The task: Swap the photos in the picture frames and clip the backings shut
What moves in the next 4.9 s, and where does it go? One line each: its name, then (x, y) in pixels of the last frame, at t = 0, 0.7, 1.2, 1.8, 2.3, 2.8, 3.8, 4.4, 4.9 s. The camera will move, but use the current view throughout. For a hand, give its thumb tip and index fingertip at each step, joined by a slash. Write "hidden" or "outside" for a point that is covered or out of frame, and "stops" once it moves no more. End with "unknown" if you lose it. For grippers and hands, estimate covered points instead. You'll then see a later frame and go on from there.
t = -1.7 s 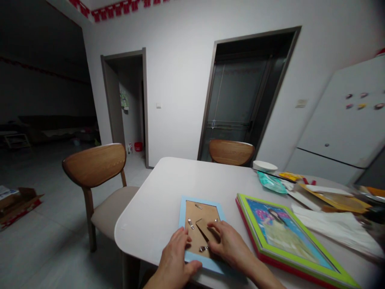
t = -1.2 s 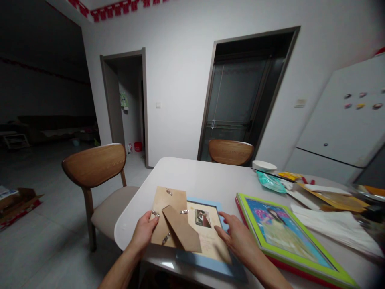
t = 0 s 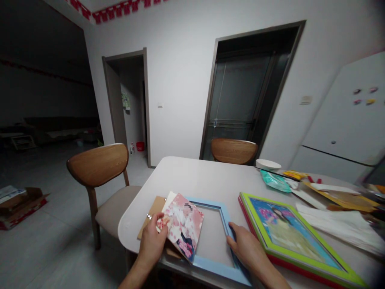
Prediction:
light blue picture frame: (212, 238) (212, 236) (212, 236) (209, 240) (207, 234) (209, 233) (204, 228) stops
brown backing board with stand: (154, 217) (154, 217) (154, 217) (154, 217) (154, 217) (157, 222) (206, 227) (199, 226) (199, 228)
pink portrait photo with cream paper insert: (182, 225) (184, 212) (219, 227) (213, 232) (204, 228) (208, 230) hidden hidden hidden
left hand: (165, 225)/(164, 214) (174, 222)/(174, 215) (207, 247)/(208, 240) (197, 261)/(197, 239) (193, 272)/(194, 239) (147, 259)/(154, 234) (204, 271)/(201, 251) (196, 270)/(195, 254) (194, 269)/(194, 252)
right hand: (231, 234)/(229, 222) (204, 220)/(202, 210) unknown

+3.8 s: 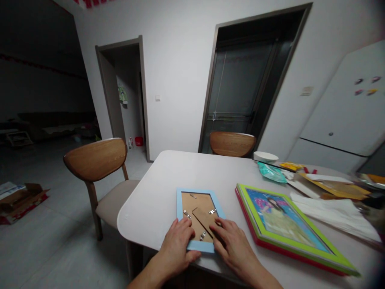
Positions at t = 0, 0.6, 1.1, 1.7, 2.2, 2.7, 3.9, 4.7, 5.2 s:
light blue picture frame: (200, 218) (199, 219) (199, 220) (197, 219) (198, 223) (197, 212) (286, 214) (202, 176) (209, 187)
brown backing board with stand: (200, 216) (196, 216) (196, 218) (191, 214) (194, 220) (192, 207) hidden hidden hidden
pink portrait photo with cream paper insert: hidden hidden hidden hidden hidden hidden (286, 211) (202, 174) (212, 183)
green picture frame: (284, 222) (284, 222) (284, 222) (284, 222) (284, 222) (284, 222) (296, 248) (202, 193) (209, 193)
red picture frame: (274, 248) (274, 248) (274, 248) (274, 248) (274, 248) (274, 248) (299, 255) (203, 197) (209, 198)
left hand: (200, 257)/(198, 239) (192, 257)/(192, 242) (191, 256)/(191, 240) (191, 257)/(190, 241) (189, 263)/(189, 241) (195, 249)/(195, 234) (278, 241)/(260, 210) (190, 189)/(187, 179) (223, 168)/(203, 139)
right hand: (216, 239)/(208, 228) (211, 230)/(205, 219) (214, 217)/(211, 218) (187, 217)/(183, 217) (193, 195)/(194, 198) (218, 193)/(215, 193) (323, 224)/(311, 220) (219, 178)/(219, 176) (223, 166)/(227, 138)

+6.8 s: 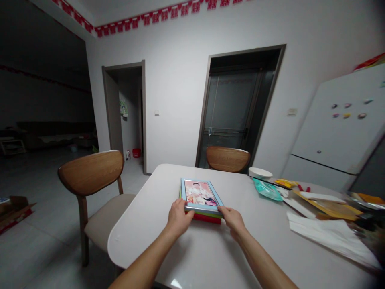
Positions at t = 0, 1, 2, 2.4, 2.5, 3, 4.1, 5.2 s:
light blue picture frame: (201, 196) (212, 263) (208, 265) (208, 264) (208, 264) (206, 262) (206, 263) (211, 263)
brown backing board with stand: hidden (211, 260) (205, 260) (205, 260) (205, 260) (205, 260) (202, 259) (155, 252)
pink portrait photo with cream paper insert: (200, 193) hidden hidden hidden hidden hidden hidden (210, 263)
left hand: (192, 212)/(191, 204) (189, 256)/(184, 229) (182, 265)/(180, 236) (182, 264)/(180, 237) (182, 265)/(180, 237) (182, 265)/(180, 237) (182, 266)/(179, 237) (143, 239)/(142, 229)

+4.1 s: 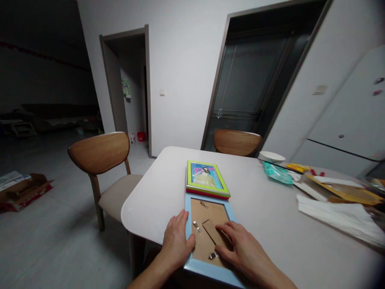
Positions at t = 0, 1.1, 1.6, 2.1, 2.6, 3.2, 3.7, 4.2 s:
light blue picture frame: (214, 234) (217, 235) (218, 236) (232, 235) (238, 241) (235, 243) (233, 243) (229, 244)
brown backing board with stand: (211, 231) (166, 224) stops
pink portrait photo with cream paper insert: hidden (218, 235) (218, 235) (229, 229) (200, 228) (205, 232) (203, 201) (251, 244)
left hand: (190, 236)/(188, 213) (153, 213)/(152, 205) (190, 245)/(193, 223) (252, 285)/(240, 232) (185, 239)/(185, 220) (195, 268)/(197, 234) (191, 225)/(197, 210) (212, 264)/(206, 228)
right hand: (220, 243)/(216, 230) (235, 227)/(236, 214) (235, 228)/(235, 214) (247, 217)/(249, 201) (258, 230)/(256, 220) (254, 233)/(255, 224) (233, 230)/(226, 226) (258, 229)/(251, 213)

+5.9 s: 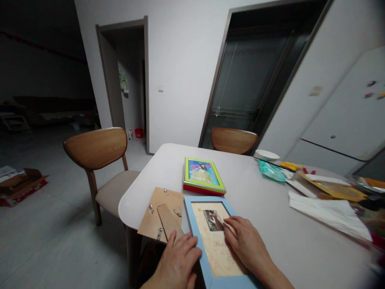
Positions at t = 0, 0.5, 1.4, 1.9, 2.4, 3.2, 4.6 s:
light blue picture frame: (217, 238) (209, 228) (217, 226) (210, 228) stops
brown backing board with stand: (162, 214) (162, 214) (176, 210) (210, 226) (211, 224) (211, 225) (209, 222)
pink portrait photo with cream paper insert: (215, 235) (213, 220) (213, 220) hidden hidden hidden hidden
left hand: (197, 282)/(205, 255) (198, 273)/(206, 250) (167, 237)/(165, 216) (202, 251)/(202, 240) (204, 276)/(202, 253) (203, 273)/(200, 253) (200, 274)/(198, 252)
right hand: (229, 226)/(225, 223) (226, 228)/(224, 221) (192, 239)/(181, 219) (227, 251)/(217, 235) (222, 254)/(213, 250) (218, 276)/(206, 255) (198, 225)/(191, 226)

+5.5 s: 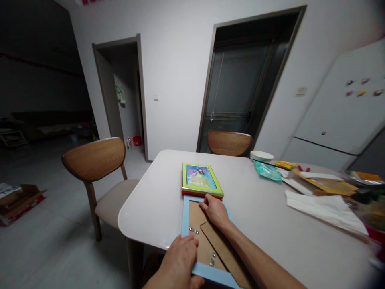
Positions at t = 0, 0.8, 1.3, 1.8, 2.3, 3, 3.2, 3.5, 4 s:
light blue picture frame: (209, 237) (214, 243) (216, 242) (215, 244) (222, 245) (279, 228) (277, 226) (267, 224) (274, 225)
brown backing board with stand: (208, 234) (211, 235) (212, 235) (214, 237) (221, 241) hidden hidden hidden hidden
pink portrait photo with cream paper insert: hidden hidden hidden hidden hidden (277, 225) (275, 223) (266, 221) (273, 223)
left hand: (203, 288)/(202, 254) outside/(227, 268) outside/(230, 269) outside/(230, 269) outside/(233, 271) (260, 247)/(250, 219) (256, 253)/(252, 232) (238, 238)/(237, 220) (193, 199)/(192, 188)
right hand: (202, 201)/(205, 204) (210, 207)/(213, 210) (209, 206)/(212, 209) (213, 205)/(213, 208) (234, 203)/(231, 203) (291, 218)/(293, 211) (288, 214)/(288, 209) (277, 209)/(273, 204) (218, 186)/(218, 191)

